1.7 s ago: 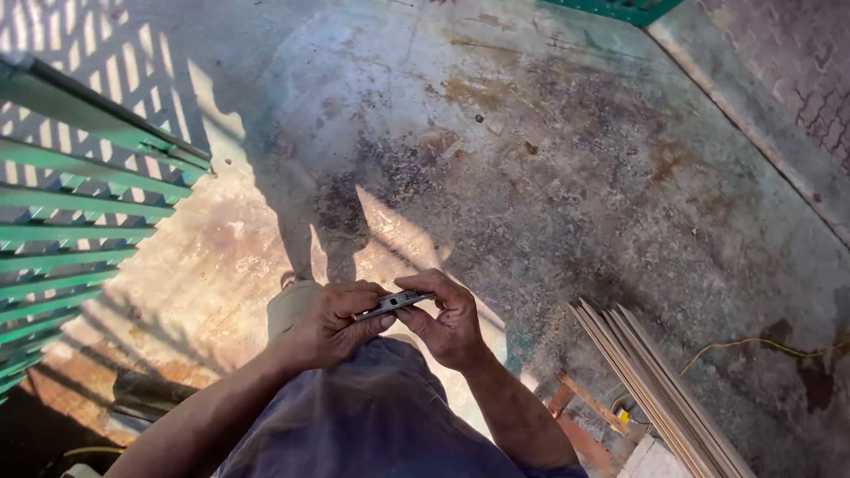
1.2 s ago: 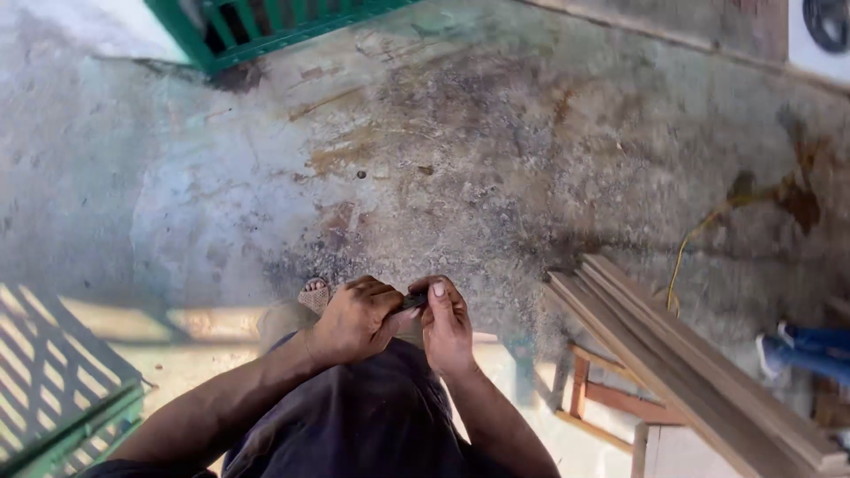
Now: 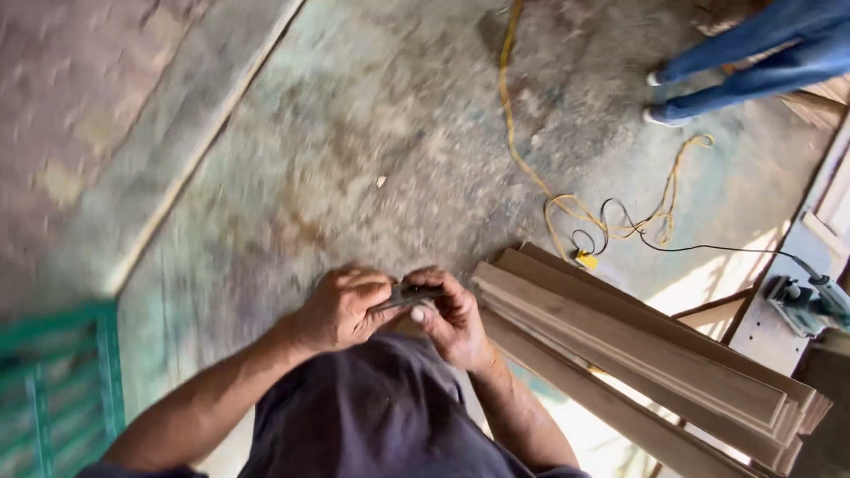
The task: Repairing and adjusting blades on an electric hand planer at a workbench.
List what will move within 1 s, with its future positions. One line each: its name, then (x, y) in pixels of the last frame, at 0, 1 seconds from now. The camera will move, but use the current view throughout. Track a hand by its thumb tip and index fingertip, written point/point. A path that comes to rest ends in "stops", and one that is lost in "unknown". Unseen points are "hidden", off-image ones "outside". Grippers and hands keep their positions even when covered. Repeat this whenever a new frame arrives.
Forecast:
slotted metal planer blade assembly: (409, 295) outside
left hand: (404, 302)/(375, 308) outside
right hand: (413, 311)/(410, 284) outside

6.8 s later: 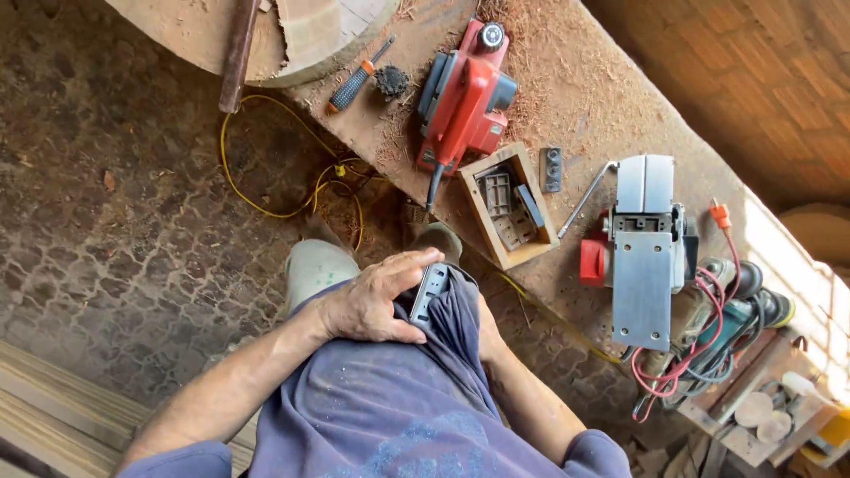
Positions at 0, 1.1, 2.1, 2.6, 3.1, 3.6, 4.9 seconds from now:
slotted metal planer blade assembly: (429, 293) (286, 241) (304, 138) (342, 112) (335, 108) (326, 89) (338, 88)
claw hammer with dark wooden handle: (242, 46) (242, 46) (242, 46) (242, 46) outside (236, 49) (289, 58)
left hand: (425, 342)/(427, 269) (244, 232)/(236, 240) (284, 114)/(273, 129) (278, 81)/(264, 78) (245, 10)/outside (270, 48)/(263, 53) (308, 56)/(304, 61)
right hand: outside/(443, 475) (265, 260)/(275, 262) (297, 129)/(297, 113) (337, 111)/(342, 119) (330, 103)/(336, 111) (326, 84)/(333, 99) (322, 78)/(327, 88)

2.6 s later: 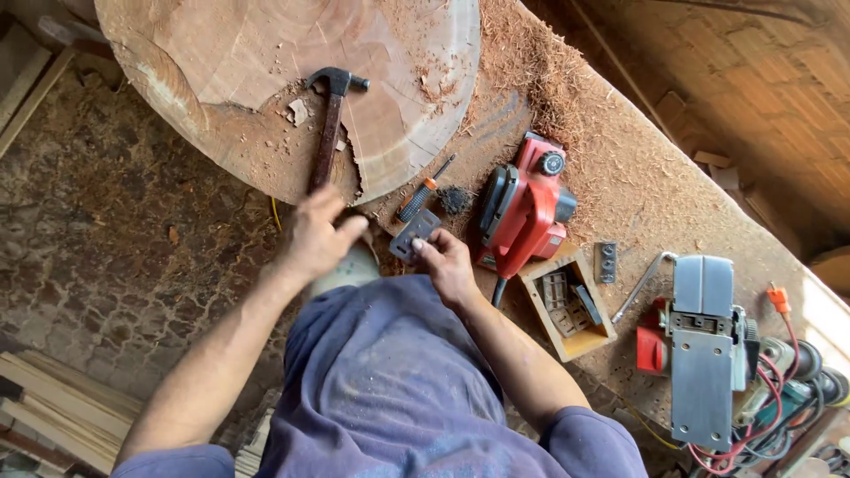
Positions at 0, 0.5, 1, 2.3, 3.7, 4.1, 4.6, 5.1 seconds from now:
slotted metal planer blade assembly: (414, 235) (400, 214) (391, 195) (402, 195) (403, 187) (395, 177) (371, 145) (371, 145)
claw hammer with dark wooden handle: (328, 143) (320, 132) (325, 196) (369, 195) (340, 204) (273, 203) (289, 59) (274, 57)
left hand: (362, 223)/(347, 216) (323, 145)/(325, 134) (354, 196)/(348, 199) (386, 195)/(380, 195) (360, 212)/(356, 214) (304, 184)/(294, 180) (294, 71)/(277, 71) (361, 211)/(356, 200)
right hand: (414, 244)/(418, 249) (398, 217)/(404, 222) (395, 198)/(399, 209) (391, 195)/(395, 202) (398, 191)/(400, 198) (391, 186)/(396, 177) (422, 221)/(432, 198) (572, 345)/(582, 339)

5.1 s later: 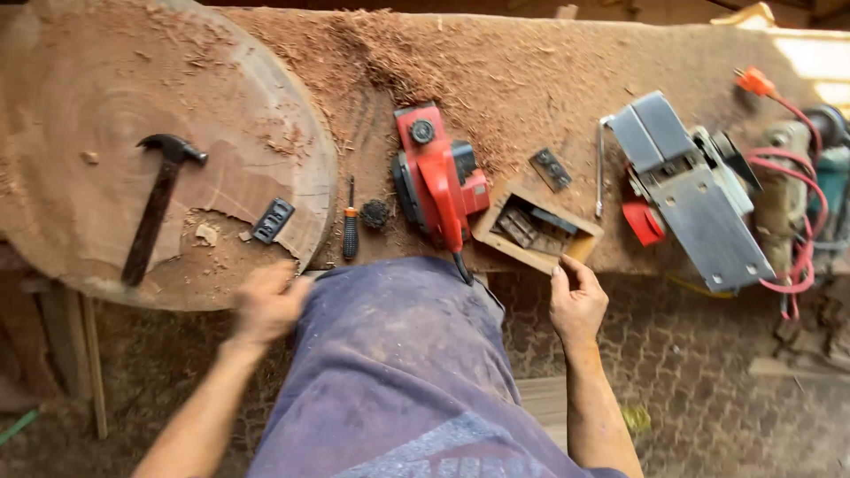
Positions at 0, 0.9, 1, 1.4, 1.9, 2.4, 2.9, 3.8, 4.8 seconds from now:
slotted metal planer blade assembly: (272, 220) (272, 220) (269, 227) (315, 236) (334, 238) (326, 238) (328, 236) (320, 235) (327, 238)
orange and black screwdriver: (351, 219) (268, 305) (226, 316) (148, 278) (255, 246) (282, 241) (303, 243) (325, 239) (313, 249)
left hand: (303, 277)/(293, 272) (272, 329)/(270, 328) (232, 337)/(232, 334) (178, 298)/(162, 307) (262, 265)/(241, 270) (285, 260)/(260, 264) (306, 271)/(297, 275) (318, 262)/(310, 265) (321, 252)/(297, 257)
right hand: (553, 271)/(559, 259) (298, 238)/(277, 217) (283, 233)/(261, 214) (309, 243)/(319, 236) (332, 243)/(340, 245) (324, 243)/(328, 247) (327, 243)/(329, 248) (323, 243)/(325, 247) (331, 248)/(332, 248)

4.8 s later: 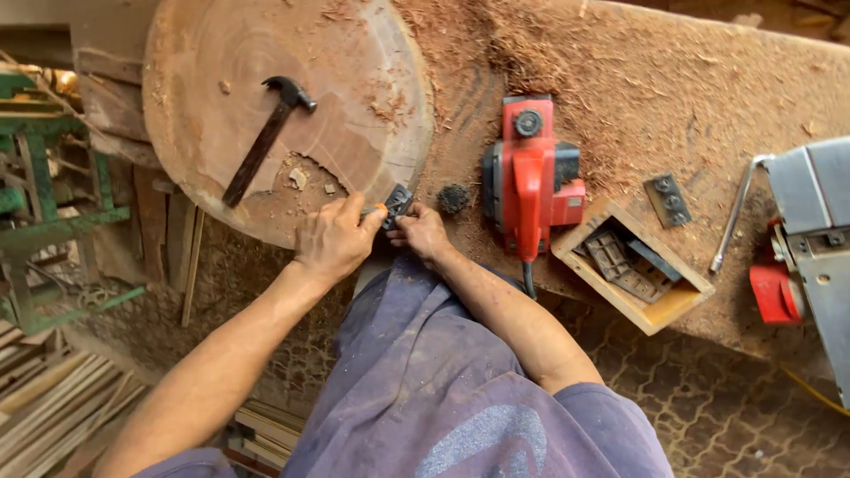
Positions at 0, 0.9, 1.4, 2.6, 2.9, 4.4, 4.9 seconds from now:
slotted metal planer blade assembly: (394, 206) (392, 208) (391, 206) (390, 209) (387, 209) (306, 224) (219, 331)
orange and black screwdriver: (373, 210) (357, 233) (357, 233) (361, 228) (362, 226) (330, 183) (330, 183)
left hand: (381, 215)/(358, 214) (354, 250)/(348, 243) (351, 248)/(347, 243) (366, 231)/(362, 239) (362, 235)/(350, 228) (304, 251)/(315, 251) (205, 327)/(232, 327)
right hand: (396, 217)/(396, 217) (391, 204)/(399, 216) (391, 204)/(399, 216) (392, 208)/(394, 215) (388, 209)/(390, 215) (304, 253)/(307, 239) (462, 360)/(481, 346)

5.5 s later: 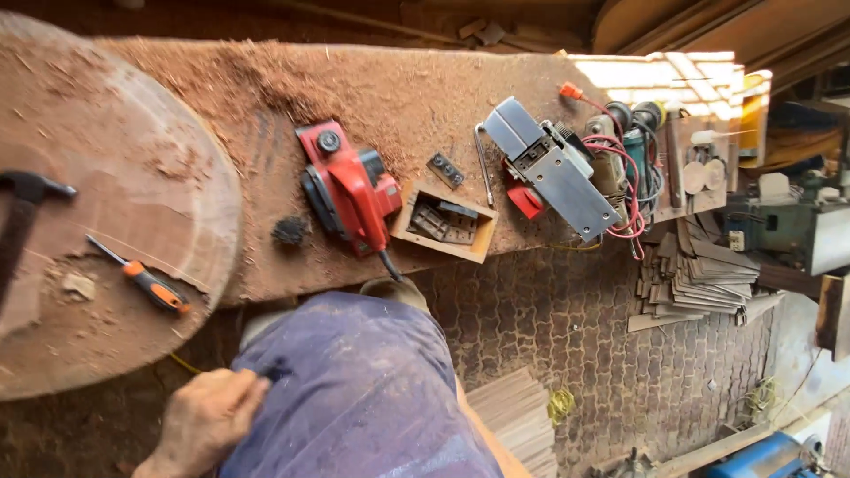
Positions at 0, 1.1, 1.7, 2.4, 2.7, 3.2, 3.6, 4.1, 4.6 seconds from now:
slotted metal planer blade assembly: (271, 373) (467, 277) (452, 288) (426, 301) (447, 282) (472, 279) (473, 283) (461, 243) (481, 249)
dark rectangular blade-setting gauge: (457, 211) (457, 211) (457, 211) (462, 198) (486, 224) (502, 253) (508, 270) (486, 221) (482, 222)
left hand: (261, 387)/(253, 394) (479, 293)/(451, 278) (453, 309)/(456, 288) (463, 311)/(432, 312) (483, 301)/(447, 292) (502, 307)/(466, 283) (469, 309)/(476, 278) (467, 254)/(467, 242) (466, 248)/(474, 242)
right hand: (441, 356)/(438, 332) (477, 279)/(469, 257) (455, 272)/(456, 238) (475, 207)/(466, 190) (495, 227)/(486, 212) (513, 258)/(495, 227) (516, 267)/(503, 255) (495, 223)/(489, 213) (491, 220)/(478, 214)

